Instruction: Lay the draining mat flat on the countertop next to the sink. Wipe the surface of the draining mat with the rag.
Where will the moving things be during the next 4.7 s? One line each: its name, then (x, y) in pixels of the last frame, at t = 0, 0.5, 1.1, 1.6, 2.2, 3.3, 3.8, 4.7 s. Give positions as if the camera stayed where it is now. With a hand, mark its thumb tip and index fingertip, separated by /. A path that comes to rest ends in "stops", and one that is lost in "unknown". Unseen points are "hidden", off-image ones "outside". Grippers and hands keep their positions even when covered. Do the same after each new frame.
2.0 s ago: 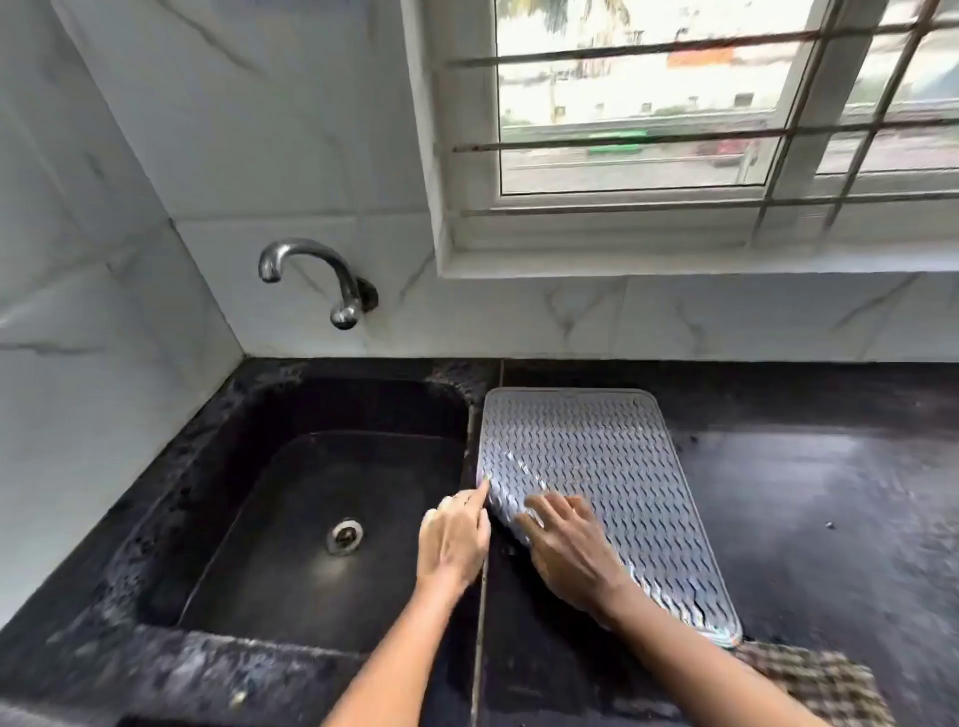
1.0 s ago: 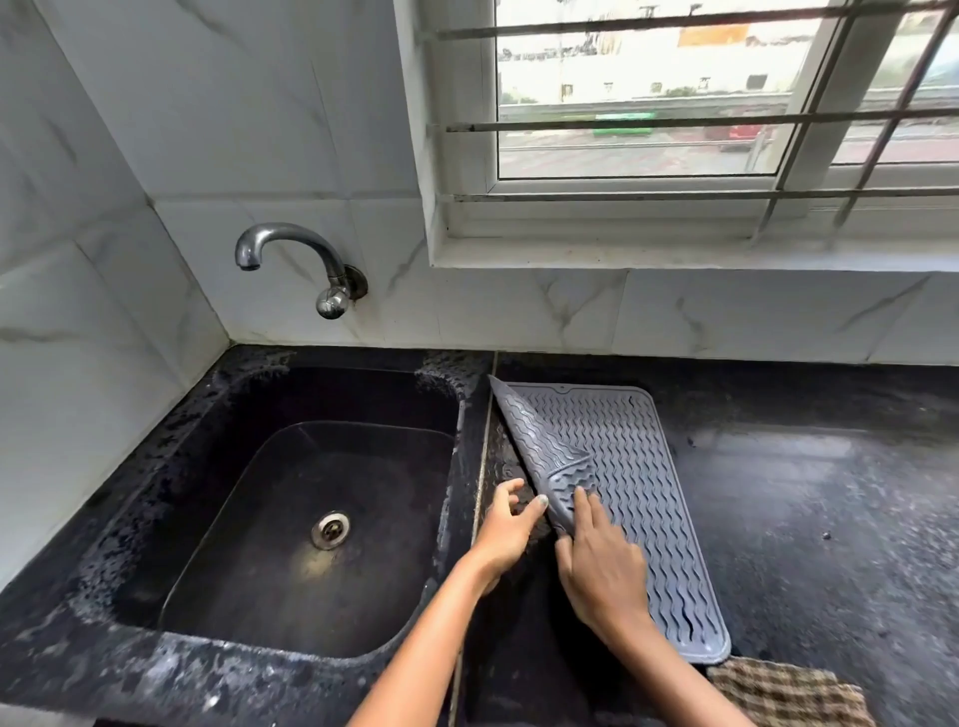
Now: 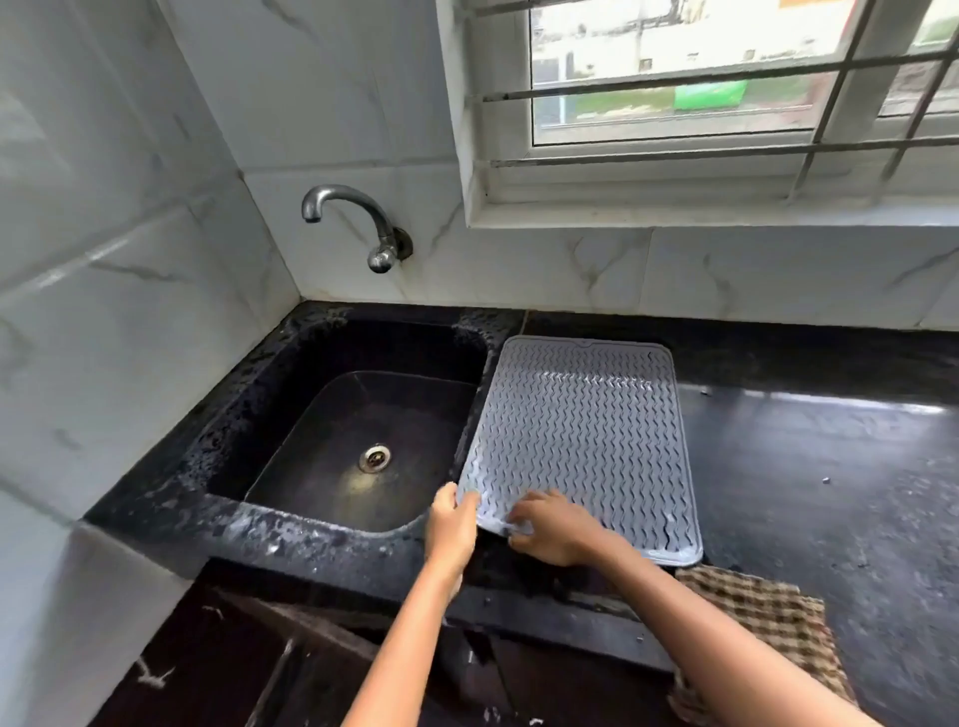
brown checkered rag: (761, 637) (761, 637) (744, 651) (755, 527) (748, 536) (659, 388) (624, 351) (663, 338)
left hand: (478, 494)/(481, 493) (668, 555)/(648, 536) (715, 568)/(694, 562) (733, 513)/(673, 466) (761, 524)/(756, 448) (581, 390)/(567, 383) (582, 366)/(571, 345) (613, 363)/(610, 337)
right hand: (510, 536)/(507, 517) (694, 517)/(668, 511) (752, 628)/(737, 601) (799, 457)/(748, 428) (729, 474)/(709, 448) (659, 383)/(650, 353) (597, 358)/(570, 334) (657, 332)/(640, 318)

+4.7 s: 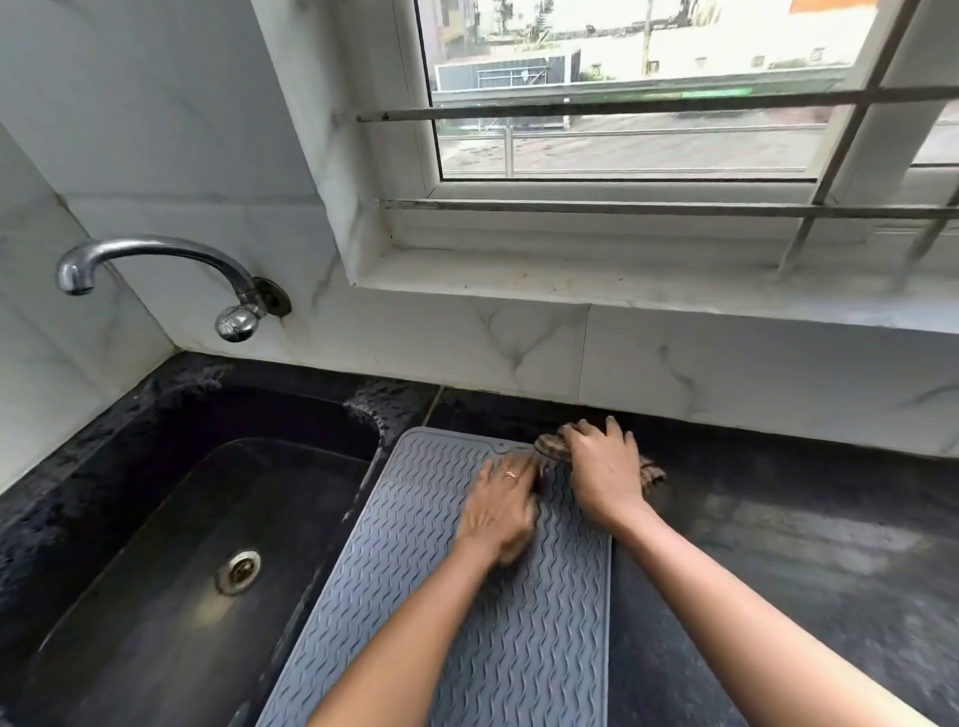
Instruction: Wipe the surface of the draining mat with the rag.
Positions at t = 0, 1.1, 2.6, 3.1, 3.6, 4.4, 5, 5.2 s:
brown checkered rag: (599, 459) (602, 517) (597, 533) (574, 685) (598, 612) (598, 633) (605, 614) (597, 725)
left hand: (531, 488)/(532, 446) (530, 493)/(540, 453) (509, 564)/(513, 513) (510, 567)/(512, 516) (505, 584)/(506, 531) (503, 644)/(498, 579) (489, 717)/(480, 636) (489, 718)/(480, 641)
right hand: (589, 455)/(572, 427) (564, 511)/(561, 468) (563, 526)/(552, 481) (567, 659)/(530, 642) (558, 592)/(549, 556) (565, 629)/(553, 579) (571, 621)/(561, 568) outside/(549, 697)

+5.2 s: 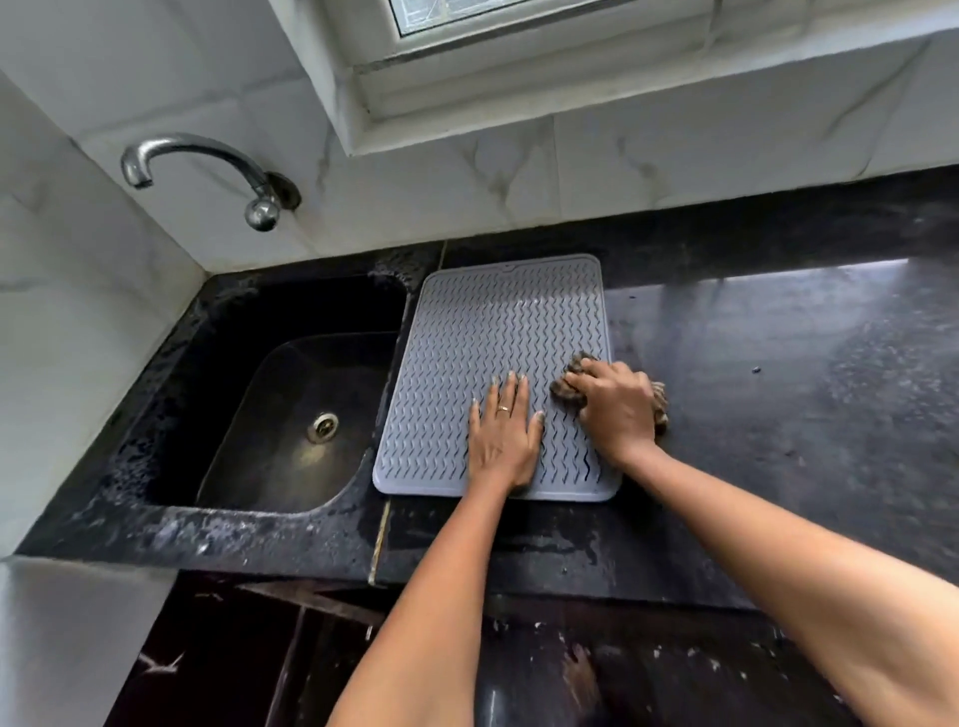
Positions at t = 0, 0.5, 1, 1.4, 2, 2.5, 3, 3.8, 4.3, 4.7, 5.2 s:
brown checkered rag: (610, 393) (591, 362) (593, 413) (601, 494) (544, 292) (555, 278) (551, 319) (532, 268) (541, 335) (555, 271) (536, 284)
left hand: (537, 409)/(520, 374) (530, 409)/(520, 374) (521, 416)/(519, 378) (522, 423)/(522, 387) (499, 347)/(495, 332) (499, 293)/(492, 267) stops
right hand: (596, 403)/(575, 388) (574, 374)/(553, 345) (586, 405)/(562, 382) (587, 507)/(568, 508) (556, 295)/(529, 276) (529, 284)/(515, 256) (521, 312)/(500, 318) (517, 262)/(512, 261) (526, 340)/(516, 345) (540, 283)/(527, 264) (540, 276)/(524, 275)

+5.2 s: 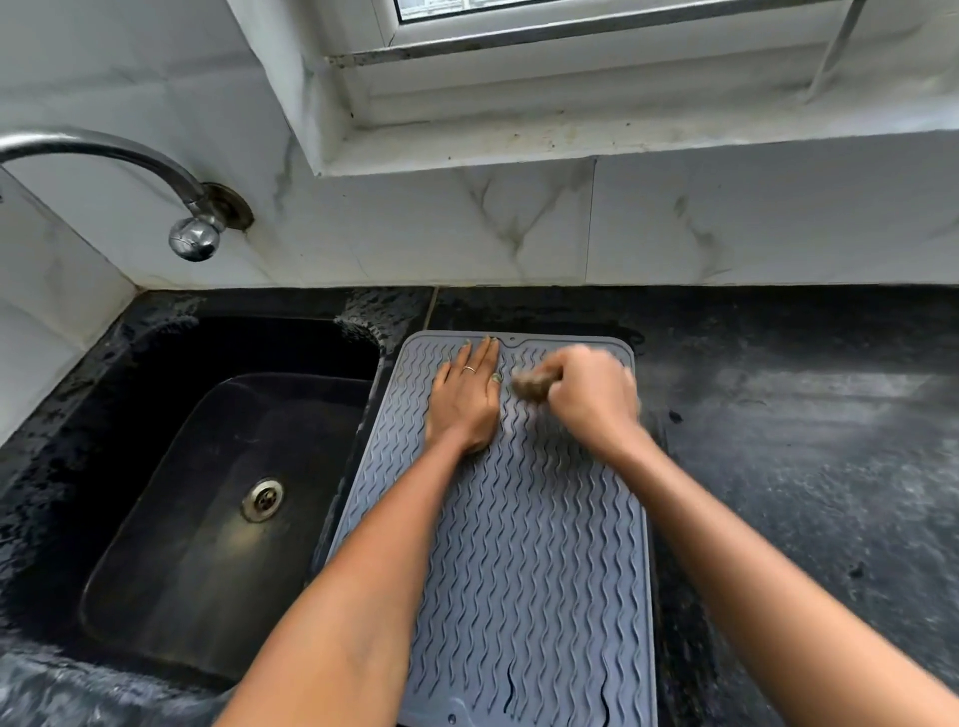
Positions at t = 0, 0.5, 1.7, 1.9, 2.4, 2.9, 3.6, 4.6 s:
brown checkered rag: (551, 387) (572, 502) (574, 423) (564, 473) (558, 465) (551, 648) outside (550, 683)
left hand: (495, 371)/(491, 333) (495, 373)/(492, 336) (472, 478)/(471, 431) (472, 472)/(472, 427) (464, 513)/(459, 463) (460, 522)/(454, 472) (453, 561)/(443, 503) (529, 626)/(549, 624)
right hand: (557, 378)/(536, 370) (548, 525)/(526, 508) (561, 436)/(536, 378) (538, 495)/(518, 450) (539, 469)/(519, 426) (525, 667)/(492, 659) outside (598, 598)/(567, 578)

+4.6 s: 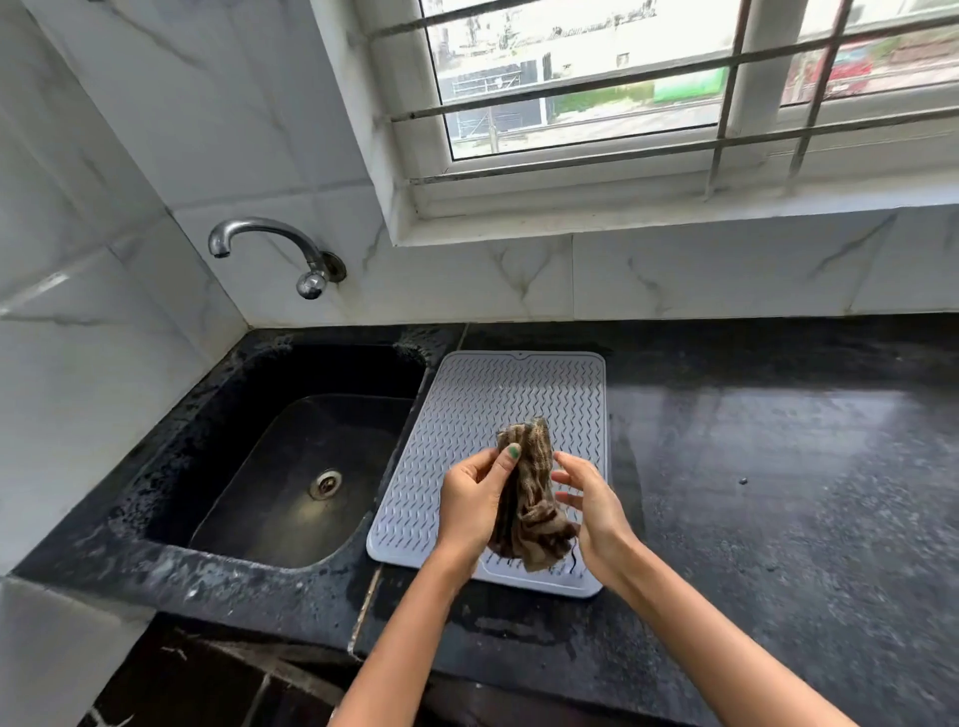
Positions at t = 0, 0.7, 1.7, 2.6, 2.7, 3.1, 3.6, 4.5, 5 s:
brown checkered rag: (530, 498) (530, 469) (519, 374) (516, 400) (513, 411) (520, 365) (505, 387) (520, 401) (514, 398)
left hand: (517, 447)/(529, 457) (521, 405)/(540, 425) (467, 386)/(475, 356) (474, 377)/(478, 353) (475, 377)/(478, 352) (470, 378)/(472, 359) (475, 377)/(478, 355) (457, 420)/(457, 393) (457, 444)/(453, 414)
right hand: (558, 454)/(544, 456) (521, 438)/(510, 433) (498, 375)/(496, 357) (503, 416)/(494, 400) (500, 425)/(489, 421) (499, 375)/(496, 351) (505, 380)/(486, 373) (495, 408)/(486, 381) (502, 401)/(482, 380)

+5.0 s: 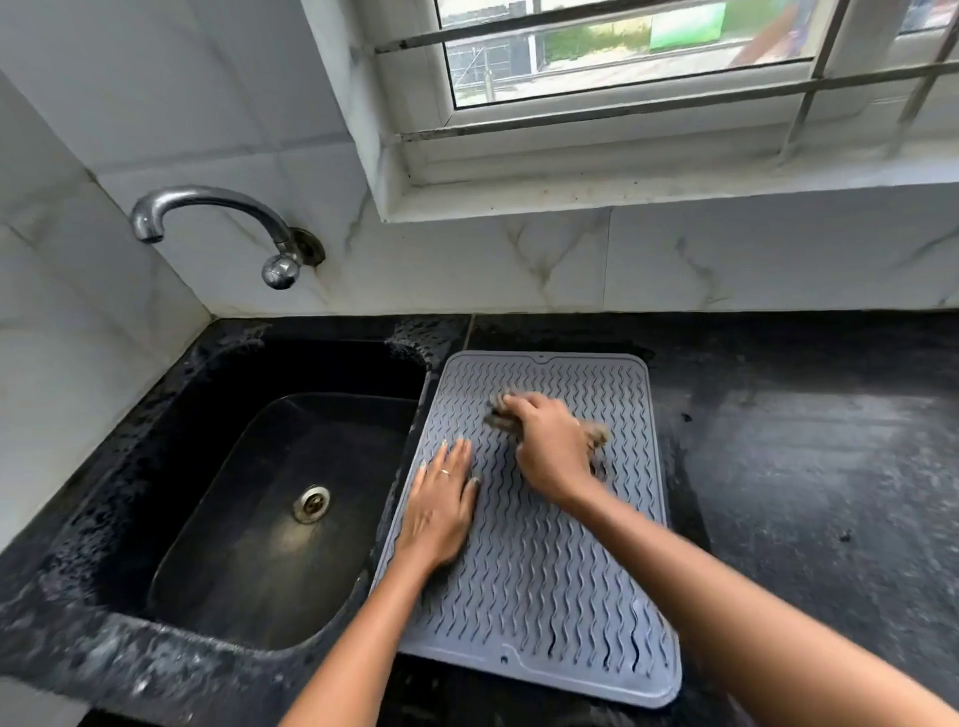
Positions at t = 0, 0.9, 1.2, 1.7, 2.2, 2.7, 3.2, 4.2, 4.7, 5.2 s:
brown checkered rag: (545, 424) (541, 533) (530, 581) (526, 635) (546, 452) (513, 368) (491, 438) (526, 384) (490, 472) (495, 484)
left hand: (472, 476)/(464, 436) (454, 487)/(457, 454) (455, 485)/(457, 453) (455, 486)/(456, 454) (447, 430)/(455, 415) (466, 371)/(476, 345) (471, 369)/(481, 343) (462, 376)/(481, 368) (468, 378)/(484, 361) (472, 391)/(476, 374)
right hand: (530, 428)/(504, 399) (520, 571)/(485, 539) (532, 590)/(485, 559) (513, 689)/(473, 675) (532, 433)/(529, 406) (486, 385)/(491, 352) (497, 433)/(477, 419) (496, 389)/(494, 364) (464, 455)/(456, 460) (468, 492)/(453, 482)

